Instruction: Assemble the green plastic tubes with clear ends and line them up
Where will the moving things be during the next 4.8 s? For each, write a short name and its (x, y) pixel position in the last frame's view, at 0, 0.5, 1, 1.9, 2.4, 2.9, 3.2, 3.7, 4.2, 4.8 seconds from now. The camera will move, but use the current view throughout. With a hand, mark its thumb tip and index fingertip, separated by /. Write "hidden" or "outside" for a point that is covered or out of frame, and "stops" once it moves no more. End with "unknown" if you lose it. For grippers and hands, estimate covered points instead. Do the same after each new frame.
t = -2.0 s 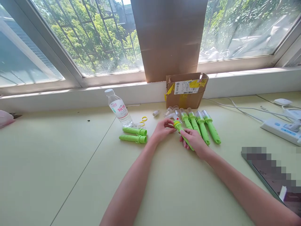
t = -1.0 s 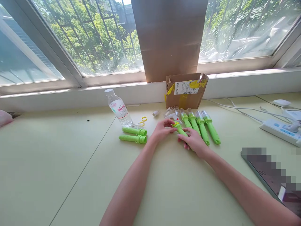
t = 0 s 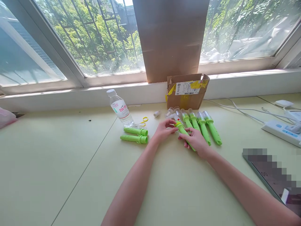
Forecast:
right hand: (179, 134)/(182, 131) (180, 131)/(179, 136) (179, 135)/(183, 132) (178, 135)/(180, 134) (179, 134)/(182, 135) (180, 133)/(180, 134) (180, 132)/(178, 136) (179, 136)/(181, 133) (182, 134)/(181, 134) (182, 132)/(182, 136)

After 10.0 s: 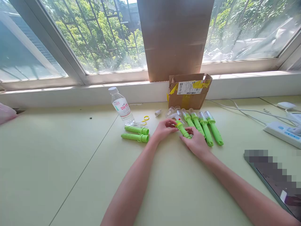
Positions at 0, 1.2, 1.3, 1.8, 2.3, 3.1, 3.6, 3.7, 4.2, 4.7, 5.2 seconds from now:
left hand: (180, 130)/(177, 126) (181, 129)/(178, 126) (181, 129)/(178, 126) (181, 128)/(178, 126) (180, 129)/(178, 125) (181, 131)/(178, 126) (180, 130)/(178, 126) (180, 130)/(178, 126) (182, 128)/(178, 126) (182, 129)/(178, 126) (180, 124)/(176, 123)
right hand: (181, 136)/(184, 131) (183, 130)/(183, 130) (183, 130)/(183, 130) (181, 134)/(185, 130) (183, 131)/(183, 132) (182, 131)/(184, 133) (184, 130)/(182, 134) (185, 130)/(182, 135) (181, 133)/(183, 134) (184, 129)/(183, 135) (181, 132)/(183, 133)

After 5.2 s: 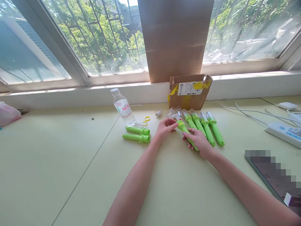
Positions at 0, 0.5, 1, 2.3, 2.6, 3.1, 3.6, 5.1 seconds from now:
left hand: (180, 124)/(176, 124) (177, 123)/(176, 122) (177, 122)/(175, 123) (174, 120)/(173, 123) (173, 119)/(172, 123) (174, 120)/(171, 122) (175, 120)/(173, 124) (186, 137)/(185, 128)
right hand: (182, 132)/(183, 134) (182, 133)/(183, 133) (183, 131)/(185, 132) (184, 131)/(185, 132) (183, 131)/(185, 132) (183, 131)/(185, 132) (190, 126)/(188, 129) (190, 127)/(186, 133)

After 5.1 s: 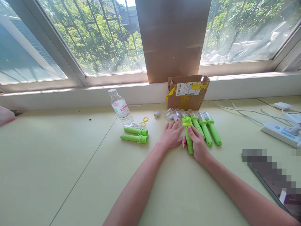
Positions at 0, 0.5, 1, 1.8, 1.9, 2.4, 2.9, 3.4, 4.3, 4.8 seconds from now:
green plastic tube with yellow ring: (189, 136) (189, 139) (191, 146) (189, 149) (189, 149) (188, 150) (188, 151) (187, 151) stops
left hand: (185, 137)/(184, 128) (183, 138)/(184, 126) (183, 138)/(184, 126) (184, 141)/(184, 126) (184, 141)/(184, 126) (184, 142)/(184, 126) (184, 141)/(184, 126) (183, 142)/(184, 126) (182, 135)/(180, 125) (175, 125)/(175, 122)
right hand: (188, 128)/(185, 134) (189, 126)/(183, 135) (186, 129)/(182, 133) (187, 134)/(183, 135) (188, 133)/(183, 135) (190, 134)/(185, 135) (187, 136)/(184, 137) (184, 137)/(181, 138) (181, 142)/(176, 137) (181, 139)/(175, 136)

